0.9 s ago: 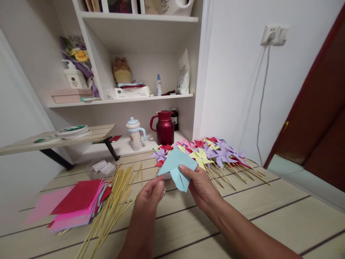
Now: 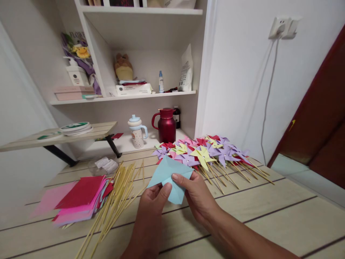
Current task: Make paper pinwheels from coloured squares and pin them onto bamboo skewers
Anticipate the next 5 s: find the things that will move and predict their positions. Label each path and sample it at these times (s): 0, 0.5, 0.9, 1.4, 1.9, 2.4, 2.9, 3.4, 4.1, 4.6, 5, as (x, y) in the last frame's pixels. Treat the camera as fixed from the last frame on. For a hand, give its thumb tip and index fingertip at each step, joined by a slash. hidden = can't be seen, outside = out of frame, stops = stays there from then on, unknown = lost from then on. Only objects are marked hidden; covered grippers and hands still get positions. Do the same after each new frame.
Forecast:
light blue paper pinwheel: (171, 176) (165, 180) (148, 175) (150, 179) (151, 179) (156, 179) (158, 180) (158, 180) (160, 180) (165, 181) (167, 182)
left hand: (175, 182)/(174, 176) (170, 185)/(170, 181) (150, 175)/(154, 174) (154, 178)/(157, 177) (154, 178)/(156, 181) (159, 181)/(162, 183) (163, 183)/(165, 183) (163, 185)/(164, 185) (165, 184)/(161, 185) (165, 185)/(167, 186) (168, 185)/(165, 191)
right hand: (173, 176)/(172, 171) (176, 171)/(171, 170) (170, 185)/(169, 162) (166, 189)/(162, 187) (166, 190)/(159, 187) (166, 185)/(168, 190) (168, 184)/(171, 190) (168, 185)/(171, 192) (172, 180)/(178, 152) (168, 189)/(170, 184) (169, 187)/(169, 187)

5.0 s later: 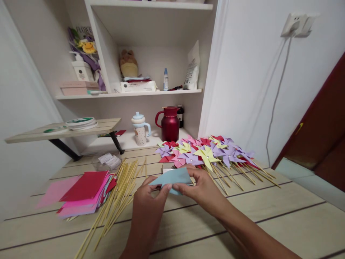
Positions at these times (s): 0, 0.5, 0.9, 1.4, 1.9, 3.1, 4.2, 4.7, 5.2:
light blue paper pinwheel: (172, 179) (184, 161) (178, 169) (174, 175) (173, 175) (153, 173) (159, 175) (164, 176) (166, 176)
left hand: (173, 183)/(170, 189) (153, 168)/(154, 167) (176, 181)/(171, 173) (173, 180)/(170, 175) (172, 180)/(169, 175) (151, 175)/(150, 172) (157, 175)/(157, 171) (165, 177)/(165, 174) (168, 182)/(166, 178)
right hand: (174, 185)/(174, 185) (185, 166)/(182, 163) (179, 174)/(177, 170) (174, 178)/(172, 171) (172, 179)/(171, 174) (178, 183)/(174, 177) (171, 187)/(164, 186) (170, 185)/(172, 189) (170, 182)/(176, 190)

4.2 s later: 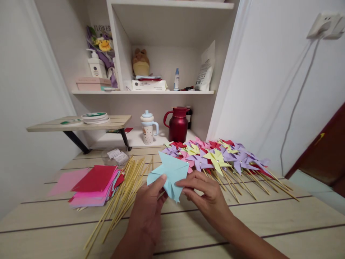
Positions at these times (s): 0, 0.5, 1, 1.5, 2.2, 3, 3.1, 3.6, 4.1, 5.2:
light blue paper pinwheel: (169, 174) (175, 175) (177, 175) (178, 177) (178, 177) (179, 176) (177, 176) (183, 184) (187, 187) (193, 173)
left hand: (167, 174)/(167, 170) (178, 177)/(176, 174) (180, 181)/(177, 178) (182, 182)/(178, 179) (183, 184)/(180, 180) (179, 180)/(176, 180) (177, 179)/(174, 179) (180, 184)/(175, 192) (179, 187)/(183, 189) (175, 176)/(176, 174)
right hand: (182, 188)/(176, 185) (181, 185)/(183, 190) (181, 182)/(186, 191) (183, 183)/(190, 193) (182, 183)/(189, 194) (181, 184)/(188, 194) (180, 184)/(185, 188) (186, 182)/(190, 153) (186, 190)/(186, 183) (197, 173)/(190, 167)

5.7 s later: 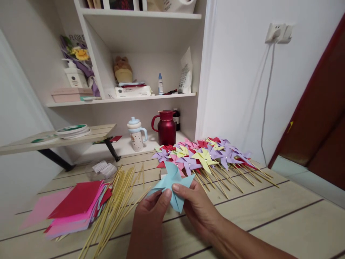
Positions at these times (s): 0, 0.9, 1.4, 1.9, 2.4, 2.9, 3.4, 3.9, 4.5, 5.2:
light blue paper pinwheel: (172, 185) (168, 189) (168, 190) (168, 191) (167, 191) (165, 191) (149, 186) (154, 189) (159, 188) (164, 187)
left hand: (172, 190)/(172, 186) (167, 190)/(166, 183) (169, 190)/(165, 186) (169, 190)/(167, 187) (169, 189)/(169, 191) (165, 188)/(164, 189) (146, 182)/(148, 182) (154, 184)/(157, 184) (160, 187)/(162, 183) (164, 188)/(162, 185)
right hand: (174, 186)/(172, 183) (175, 182)/(173, 180) (172, 186)/(177, 190) (171, 187)/(176, 190) (171, 186)/(174, 190) (177, 179)/(172, 183) (171, 200)/(162, 182) (168, 202)/(162, 203) (171, 191)/(168, 192) (171, 191)/(172, 197)

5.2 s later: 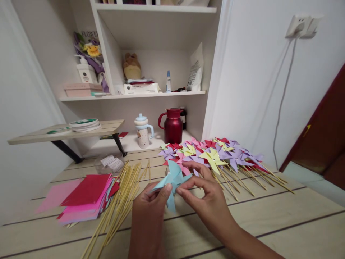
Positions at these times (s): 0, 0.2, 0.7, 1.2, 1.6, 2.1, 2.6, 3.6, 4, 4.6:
light blue paper pinwheel: (173, 183) (173, 183) (173, 183) (171, 185) (177, 185) (170, 184) (172, 185) (176, 186) (180, 185) (186, 174)
left hand: (174, 184)/(171, 181) (174, 185)/(171, 181) (175, 185)/(173, 182) (173, 183)/(171, 179) (178, 185)/(176, 182) (170, 180)/(169, 177) (174, 182)/(174, 179) (175, 185)/(174, 184) (178, 189)/(177, 188) (171, 176)/(171, 172)
right hand: (180, 187)/(182, 193) (180, 188)/(183, 194) (181, 188)/(184, 194) (186, 178)/(183, 182) (185, 178)/(176, 180) (176, 196)/(181, 194) (181, 186)/(186, 194) (183, 181)/(182, 162) (180, 188)/(177, 184) (189, 174)/(186, 170)

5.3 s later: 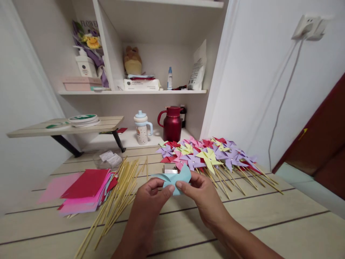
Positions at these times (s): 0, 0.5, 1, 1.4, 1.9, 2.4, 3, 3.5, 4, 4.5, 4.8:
light blue paper pinwheel: (174, 180) (174, 182) (173, 181) (172, 181) (169, 183) (166, 179) (172, 183) (177, 177) (176, 179) (175, 182) (175, 182)
left hand: (176, 185)/(174, 185) (174, 183)/(176, 185) (174, 183)/(174, 181) (173, 183)/(173, 181) (168, 181)/(170, 179) (166, 179)/(167, 177) (173, 185)/(173, 186) (174, 180)/(170, 173) (172, 179)/(174, 180) (172, 182)/(171, 184) (172, 183)/(171, 185)
right hand: (176, 183)/(176, 182) (176, 184)/(175, 182) (174, 184)/(173, 183) (174, 183)/(174, 182) (185, 168)/(176, 166) (175, 183)/(172, 169) (173, 185)/(172, 184) (179, 180)/(177, 177) (178, 182)/(178, 181) (176, 184)/(174, 179) (175, 185)/(174, 179)

